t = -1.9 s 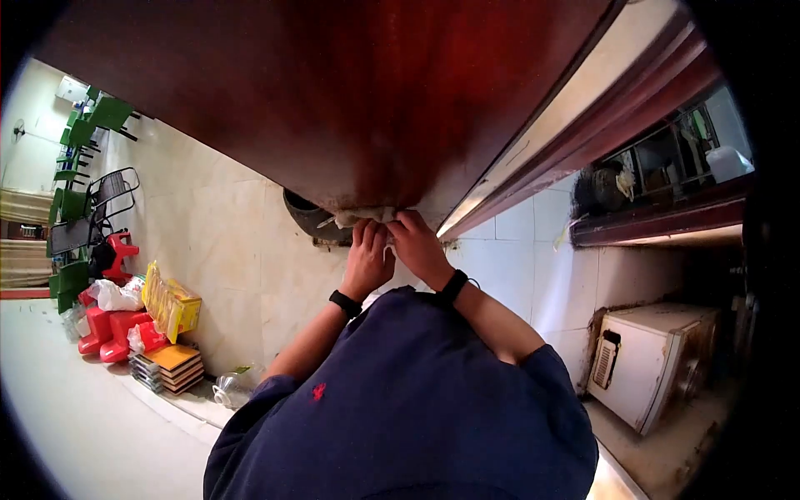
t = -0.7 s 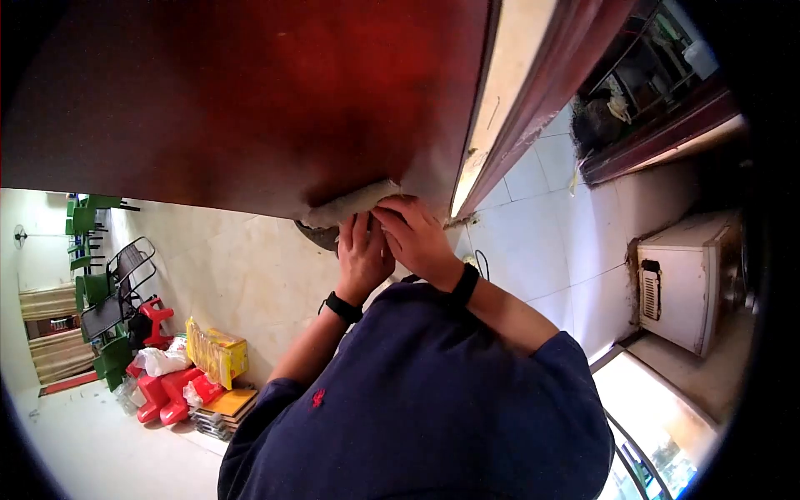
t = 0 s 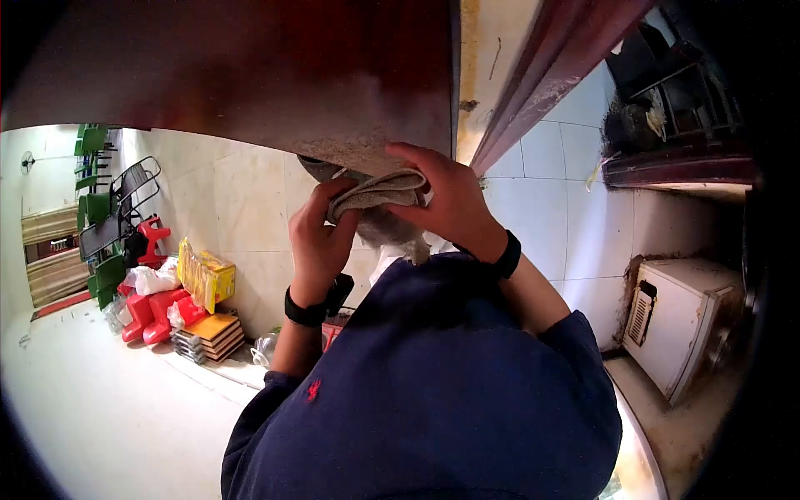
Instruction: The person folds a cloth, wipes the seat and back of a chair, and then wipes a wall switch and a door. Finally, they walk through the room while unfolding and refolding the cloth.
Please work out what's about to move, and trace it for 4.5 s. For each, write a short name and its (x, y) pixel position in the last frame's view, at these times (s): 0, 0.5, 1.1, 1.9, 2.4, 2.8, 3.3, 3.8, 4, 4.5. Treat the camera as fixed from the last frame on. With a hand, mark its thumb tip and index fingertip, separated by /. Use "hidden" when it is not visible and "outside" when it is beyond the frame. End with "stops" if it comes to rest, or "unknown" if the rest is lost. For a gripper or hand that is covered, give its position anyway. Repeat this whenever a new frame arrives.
gray cleaning cloth: (378, 192) (392, 189) (370, 158) (366, 88) (372, 104) (366, 86) (371, 115) (344, 96) (340, 112) (368, 128)
left hand: (349, 205)/(343, 182) (374, 205)/(370, 179) (343, 176)/(347, 156) (353, 181)/(366, 174) (338, 170)/(335, 143) (299, 180)/(325, 117) (311, 144)/(315, 115) (254, 164)/(278, 116) (283, 145)/(279, 136) (333, 143)/(347, 148)
right hand: (388, 197)/(393, 146) (420, 182)/(429, 171) (403, 158)/(413, 138) (350, 119)/(336, 107) (391, 133)/(365, 114) (346, 165)/(322, 99) (364, 143)/(361, 112) (380, 141)/(352, 106) (379, 122)/(360, 100) (388, 134)/(379, 128)

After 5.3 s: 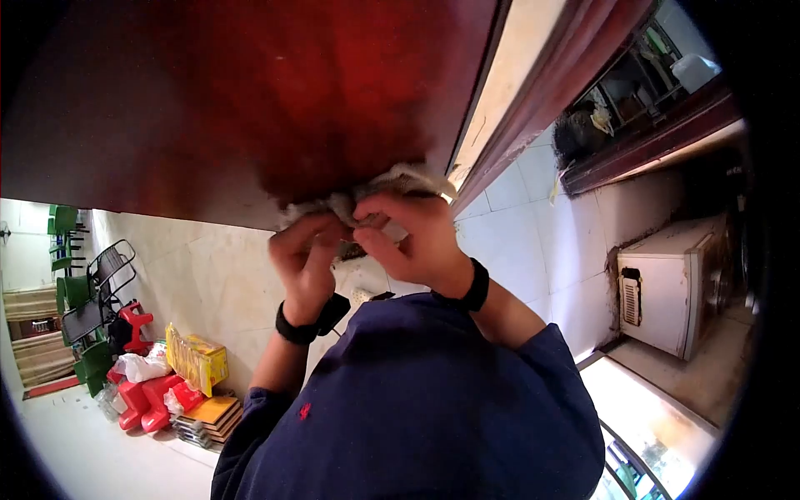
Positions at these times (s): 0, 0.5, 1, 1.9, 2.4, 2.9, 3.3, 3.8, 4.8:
gray cleaning cloth: (364, 195) (376, 196) (371, 171) (385, 146) (397, 208) (354, 120) (384, 192) (380, 204) (343, 205)
left hand: (329, 230)/(337, 223) (360, 223)/(365, 215) (350, 219)/(359, 183) (352, 183)/(366, 164) (384, 225)/(391, 226) (317, 191)/(333, 152) (375, 209)/(379, 207) (376, 221)/(380, 213) (325, 228)/(330, 224)
right hand: (361, 222)/(362, 216) (381, 206)/(383, 193) (402, 161)/(394, 165) (412, 139)/(407, 145) (407, 219)/(412, 216) (416, 114)/(399, 129) (397, 201)/(393, 191) (402, 210)/(398, 199) (359, 218)/(360, 206)

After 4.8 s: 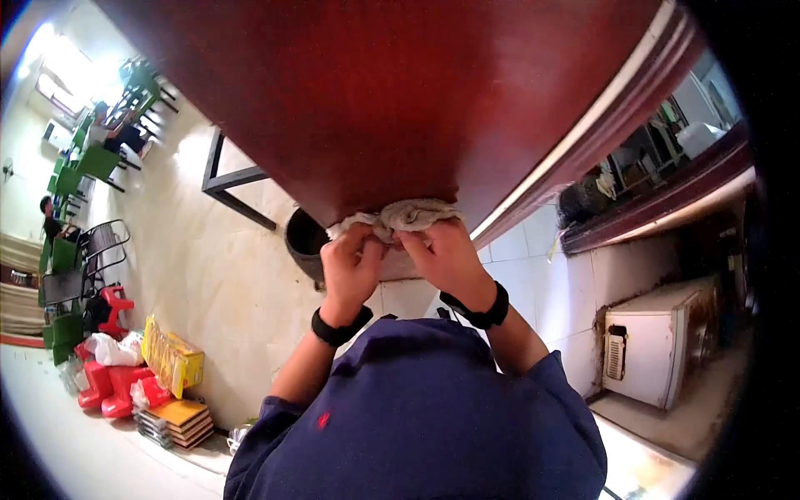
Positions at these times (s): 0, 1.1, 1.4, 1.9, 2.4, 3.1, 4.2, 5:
gray cleaning cloth: (394, 220) (255, 285) (210, 304) (113, 293) (84, 281) (84, 209) (116, 94) (148, 53)
left hand: (374, 239)/(378, 236) (249, 311)/(257, 298) (199, 316)/(203, 318) (108, 306)/(116, 309) (82, 288)/(85, 288) (80, 218)/(83, 214) (113, 99)/(114, 101) (147, 58)/(148, 56)
right hand: (408, 235)/(408, 225) (270, 269)/(272, 281) (220, 282)/(219, 302) (112, 284)/(114, 295) (85, 272)/(88, 277) (86, 205)/(86, 207) (117, 95)/(119, 91) (149, 48)/(148, 48)

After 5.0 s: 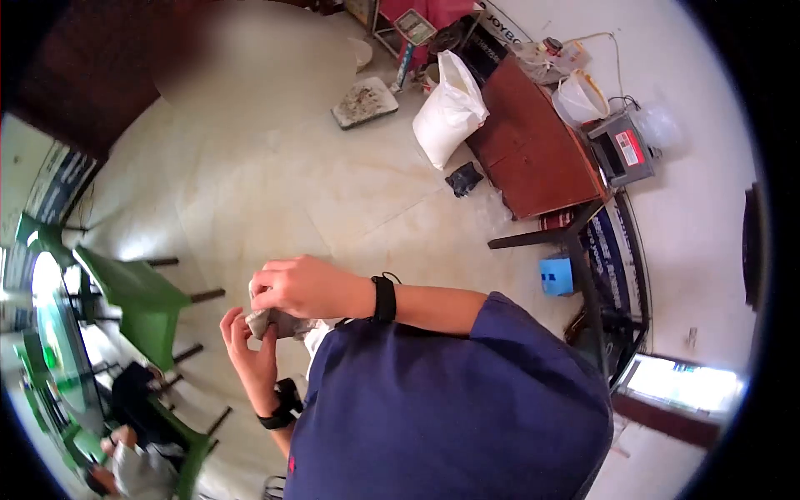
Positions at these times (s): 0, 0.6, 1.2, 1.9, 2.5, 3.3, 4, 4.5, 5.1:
gray cleaning cloth: (278, 322) (177, 117) (112, 101) (66, 128) (34, 154) (15, 179) (6, 226) (8, 236) (6, 260)
left hand: (271, 330)/(257, 319) (175, 132)/(165, 131) (112, 116)/(110, 112) (69, 143)/(66, 142) (37, 174)/(37, 173) (15, 187)/(15, 185) (12, 220)/(13, 219) (10, 233)/(11, 231) (7, 261)/(7, 259)
right hand: (277, 306)/(267, 308) (193, 100)/(179, 102) (107, 89)/(107, 91) (67, 111)/(64, 112) (32, 139)/(30, 140) (15, 175)/(15, 176) (1, 225)/(1, 226) (6, 236)/(7, 236) (5, 265)/(7, 265)

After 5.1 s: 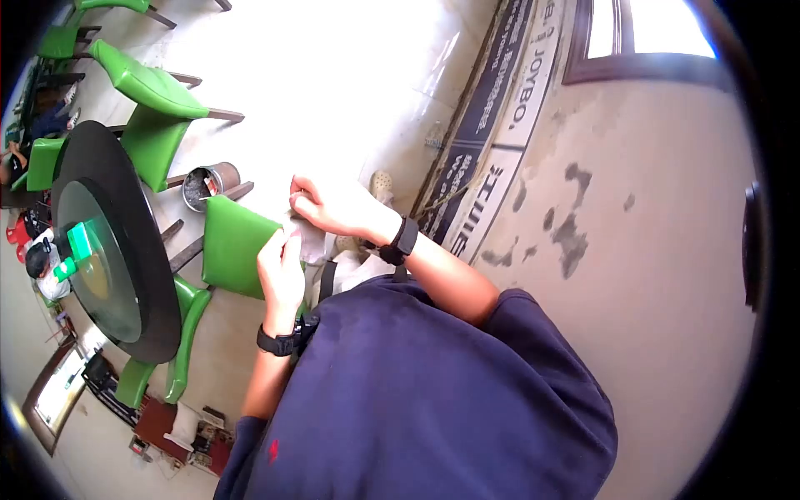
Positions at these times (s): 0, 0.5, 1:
gray cleaning cloth: (305, 232) (300, 36) outside
left hand: (294, 234)/(294, 243) (264, 83)/(267, 97) outside
right hand: (298, 199)/(299, 197) outside outside

